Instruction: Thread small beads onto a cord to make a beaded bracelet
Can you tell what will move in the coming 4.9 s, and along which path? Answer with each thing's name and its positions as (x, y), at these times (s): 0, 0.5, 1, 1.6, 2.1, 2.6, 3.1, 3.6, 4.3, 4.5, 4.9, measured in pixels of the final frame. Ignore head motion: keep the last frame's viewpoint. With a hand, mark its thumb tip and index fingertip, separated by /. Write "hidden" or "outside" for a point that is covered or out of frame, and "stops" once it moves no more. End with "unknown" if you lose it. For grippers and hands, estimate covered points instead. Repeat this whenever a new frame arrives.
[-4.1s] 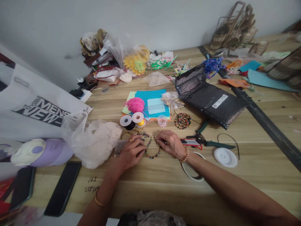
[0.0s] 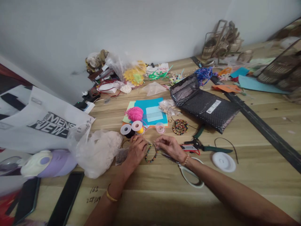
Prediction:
right hand: (156, 144)/(156, 145) (155, 144)/(155, 145) (156, 143)/(157, 144) (156, 143)/(157, 145) (157, 144)/(157, 145) (155, 145)/(155, 144) (156, 144)/(156, 146) (154, 146)/(156, 149) (154, 150)/(156, 153) stops

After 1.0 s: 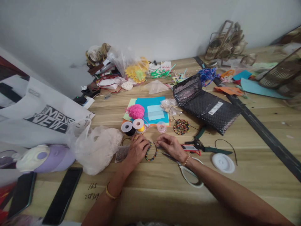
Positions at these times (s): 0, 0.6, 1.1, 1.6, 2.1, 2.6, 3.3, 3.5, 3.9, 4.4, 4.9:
left hand: (149, 144)/(150, 145) (146, 143)/(149, 142) (146, 142)/(149, 142) (149, 142)/(150, 142) (149, 141)/(150, 142) (147, 143)/(149, 144) (152, 145)/(151, 146) (152, 145)/(151, 145) (152, 146)/(151, 146) (153, 148)/(153, 148) (153, 147)/(154, 150)
right hand: (157, 142)/(158, 143) (158, 142)/(158, 144) (158, 143)/(158, 144) (157, 143)/(157, 142) (157, 143)/(158, 145) (156, 145)/(157, 148) (156, 149)/(157, 152) (156, 149)/(157, 152) (156, 149)/(157, 152) (156, 149)/(156, 152) (155, 148)/(155, 149)

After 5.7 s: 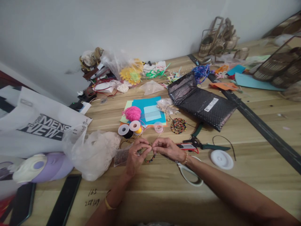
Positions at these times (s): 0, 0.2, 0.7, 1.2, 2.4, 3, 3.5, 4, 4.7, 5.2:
left hand: (150, 148)/(152, 150) (148, 147)/(149, 149) (141, 147)/(144, 147) (143, 147)/(145, 148) (146, 147)/(146, 148) (142, 148)/(144, 149) stops
right hand: (153, 150)/(154, 151) (153, 149)/(154, 152) (153, 149)/(155, 150) (153, 149)/(155, 151) (154, 144)/(156, 146) (156, 143)/(157, 145) (157, 144)/(157, 146) (156, 144)/(156, 145) (156, 144)/(156, 146) (153, 148)/(155, 150)

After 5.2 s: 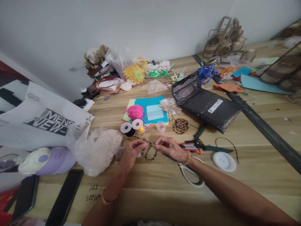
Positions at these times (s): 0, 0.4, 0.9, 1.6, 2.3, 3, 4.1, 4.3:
left hand: (147, 145)/(146, 146) (151, 146)/(150, 148) (151, 147)/(151, 148) (153, 149)/(153, 149) (151, 147)/(151, 150) (146, 150)/(146, 152) (144, 152)/(144, 155) (145, 149)/(145, 151)

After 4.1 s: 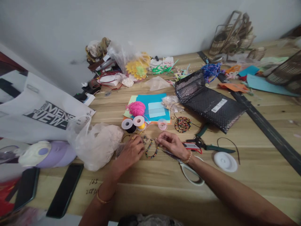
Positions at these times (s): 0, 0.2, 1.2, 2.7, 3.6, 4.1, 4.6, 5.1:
left hand: (144, 149)/(145, 152) (146, 146)/(146, 148) (154, 145)/(152, 145) (155, 146)/(154, 147) (155, 147)/(153, 150) (152, 144)/(152, 147) (154, 144)/(153, 146) (149, 140)/(151, 141)
right hand: (158, 140)/(160, 143) (158, 141)/(159, 143) (156, 147)/(158, 148) (155, 148)/(157, 147) (156, 151)/(156, 149) (157, 147)/(156, 144) (156, 148)/(156, 148) (157, 142)/(160, 144)

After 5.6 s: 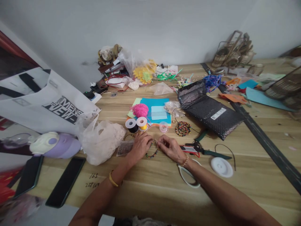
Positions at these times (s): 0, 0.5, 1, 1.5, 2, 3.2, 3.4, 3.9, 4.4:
multicolored beaded cord: (152, 153) (153, 150) (151, 151) (152, 151) (152, 153) (175, 146) (179, 152) (180, 160) (180, 166)
left hand: (152, 142)/(154, 142) (154, 140)/(153, 141) (158, 143)/(155, 144) (159, 144)/(160, 146) (161, 146)/(158, 152) (158, 131)/(164, 125) (156, 129)/(162, 123) (162, 131)/(164, 121) (162, 133)/(164, 120)
right hand: (157, 144)/(159, 146) (157, 145)/(157, 147) (157, 143)/(157, 145) (159, 141)/(159, 143) (159, 142)/(160, 144) (176, 133)/(177, 134) (180, 139)/(181, 140) (181, 146)/(181, 146) (183, 154)/(181, 153)

